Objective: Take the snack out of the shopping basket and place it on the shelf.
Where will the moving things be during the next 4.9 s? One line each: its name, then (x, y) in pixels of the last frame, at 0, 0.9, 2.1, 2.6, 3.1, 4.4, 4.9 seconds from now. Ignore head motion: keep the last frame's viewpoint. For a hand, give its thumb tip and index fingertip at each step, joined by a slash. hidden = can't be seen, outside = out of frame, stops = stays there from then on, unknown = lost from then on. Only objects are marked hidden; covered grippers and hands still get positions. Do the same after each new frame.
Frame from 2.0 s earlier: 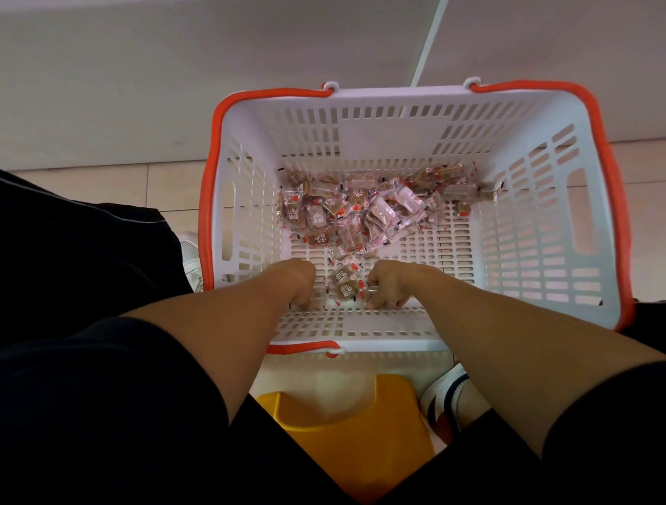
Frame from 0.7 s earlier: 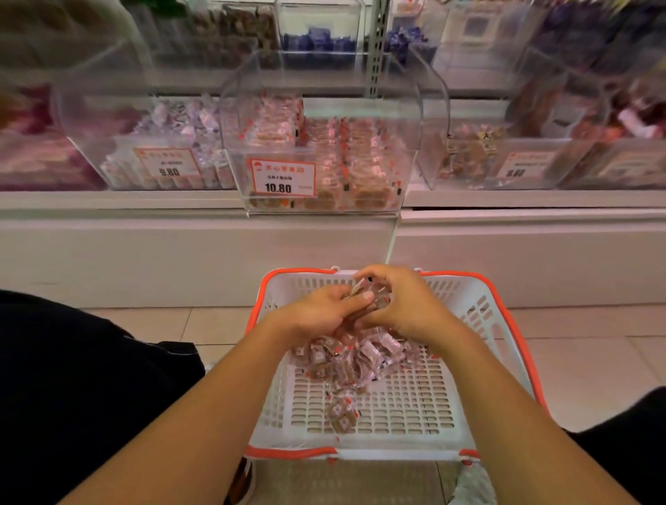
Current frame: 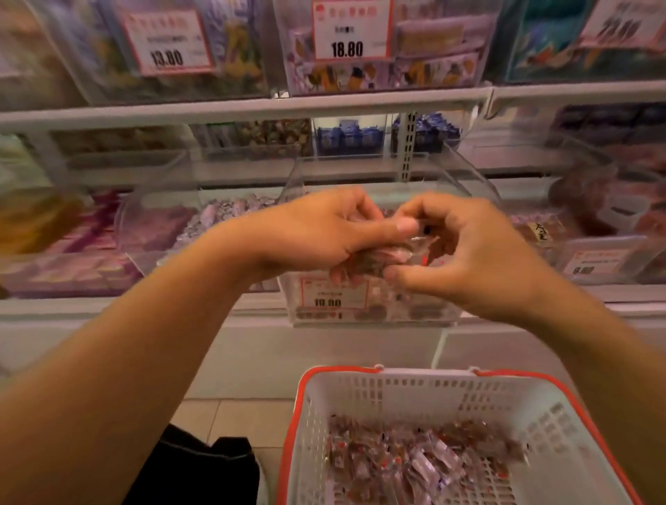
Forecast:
bunch of clear-wrapped brown snacks: (393, 253) (340, 240) (324, 239) (321, 245) (317, 246) (311, 248) (311, 248)
left hand: (422, 217)/(391, 235) (316, 257)/(308, 239) (338, 246)/(343, 244) (335, 263)/(337, 244) (315, 275)/(329, 251) (313, 239)/(319, 241) (322, 231)/(326, 230)
right hand: (382, 276)/(383, 233) (352, 272)/(334, 248) (344, 258)/(343, 264) (328, 271)/(340, 271) (328, 258)/(335, 263) (347, 207)/(336, 215) (343, 189)/(333, 190)

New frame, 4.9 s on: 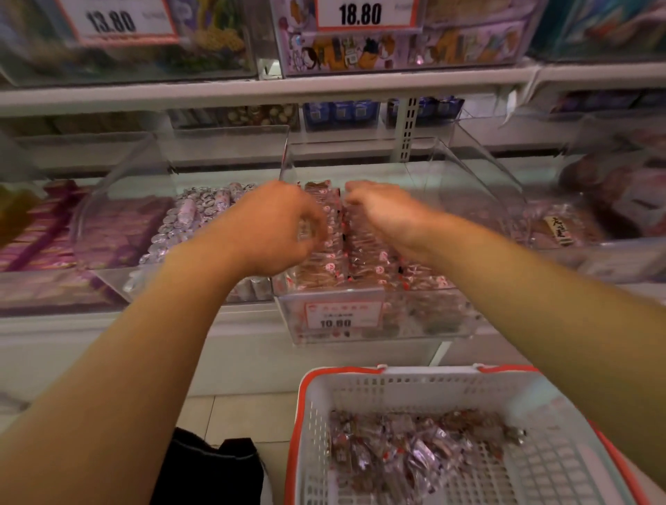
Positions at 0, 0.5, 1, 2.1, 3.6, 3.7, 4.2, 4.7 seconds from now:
bunch of clear-wrapped brown snacks: hidden hidden hidden (432, 438) (363, 201) (356, 193) (358, 197) (355, 201)
left hand: (325, 243)/(331, 244) (394, 462)/(385, 455) (363, 456)/(329, 430) (415, 407)/(427, 411) (340, 240)/(319, 240) (341, 242)/(318, 245) stops
right hand: (349, 191)/(335, 189) (429, 477)/(432, 444) (412, 473)/(441, 419) (462, 460)/(444, 425) (366, 208)/(379, 199) (360, 203)/(368, 186) (363, 206)/(372, 187) (356, 205)/(358, 180)

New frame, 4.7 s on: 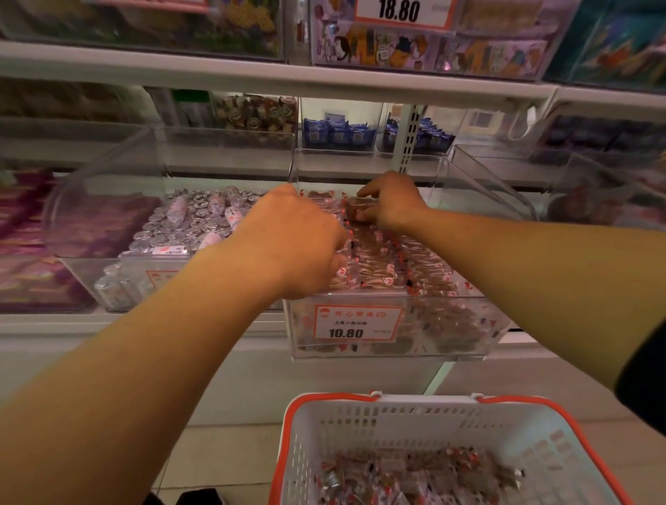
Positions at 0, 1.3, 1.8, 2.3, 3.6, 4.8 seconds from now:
bunch of clear-wrapped brown snacks: (360, 211) (377, 224) stops
bunch of clear-wrapped brown snacks: hidden hidden hidden outside outside (446, 474)
left hand: (356, 246)/(326, 250) outside/(390, 489) outside outside outside (442, 494)/(439, 470)
right hand: (359, 217)/(362, 193) outside/(418, 497) outside/(431, 481) outside outside (507, 500)/(489, 467)

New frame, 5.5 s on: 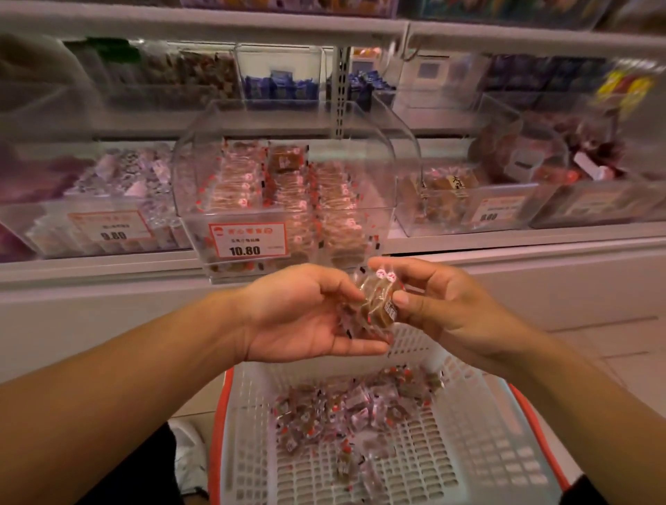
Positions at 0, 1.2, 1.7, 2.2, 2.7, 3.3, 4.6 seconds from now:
bunch of clear-wrapped brown snacks: (373, 300) (276, 131) (290, 163) stops
left hand: (366, 305)/(397, 308) (219, 78)/(216, 94) (236, 153)/(240, 149) (238, 155)/(240, 152) (243, 155)/(242, 153) (314, 428)/(317, 399) (322, 452)/(315, 457)
right hand: (392, 302)/(368, 267) (277, 136)/(281, 131) (282, 175)/(300, 158) (281, 167)/(275, 140) (275, 159)/(272, 132) (351, 462)/(358, 401) (346, 404)/(352, 407)

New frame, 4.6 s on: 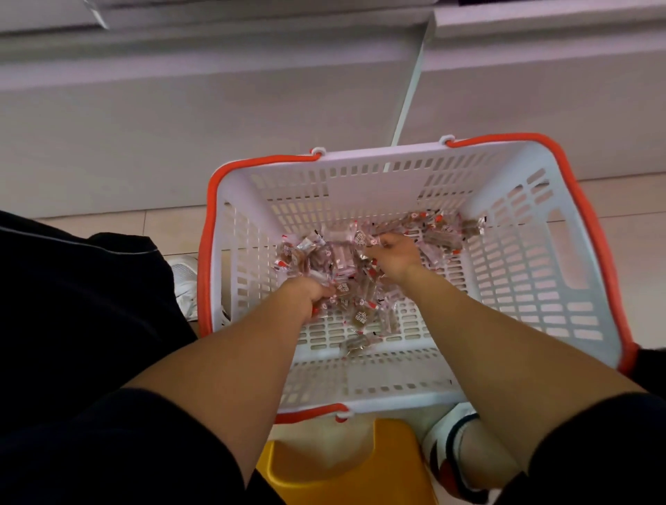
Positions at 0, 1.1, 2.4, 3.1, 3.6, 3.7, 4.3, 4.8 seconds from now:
bunch of clear-wrapped brown snacks: (349, 273) (362, 267) (358, 230) (353, 225) (349, 228) (341, 223) (343, 214) (346, 202)
left hand: (334, 293)/(327, 296) (339, 286)/(334, 284) (363, 207)/(375, 220) (339, 203)/(350, 216) (334, 194)/(369, 212) (326, 193)/(358, 207) (319, 200)/(347, 199) (330, 171)/(346, 186)
right hand: (363, 249)/(370, 252) (393, 259)/(389, 260) (363, 223)/(369, 202) (371, 227)/(372, 204) (342, 257)/(341, 222) (344, 249)/(351, 220) (349, 231)/(361, 208) (333, 223)/(350, 151)

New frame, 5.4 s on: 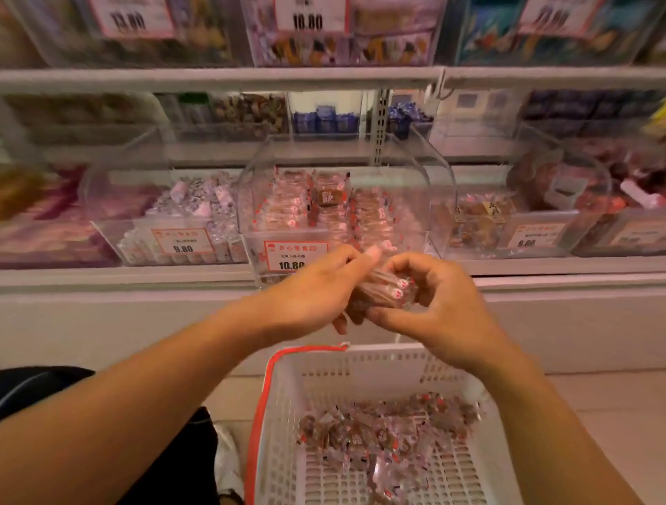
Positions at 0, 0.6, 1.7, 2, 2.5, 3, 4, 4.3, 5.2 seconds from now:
bunch of clear-wrapped brown snacks: (381, 289) (326, 193) (326, 200) stops
bunch of clear-wrapped brown snacks: hidden hidden (378, 502) (378, 502) (375, 494) (382, 494) (384, 484) (402, 497) (348, 355)
left hand: (376, 246)/(373, 281) (299, 203)/(297, 195) (353, 342)/(340, 341) outside/(333, 500) outside/(355, 493) outside/(371, 497) outside/(370, 487) outside (357, 319)/(369, 358)
right hand: (366, 319)/(377, 287) (322, 206)/(328, 183) (372, 378)/(373, 378) outside/(386, 442) (382, 501)/(373, 456) (378, 500)/(380, 461) (388, 456)/(401, 449) (403, 498)/(421, 490) (362, 358)/(365, 315)

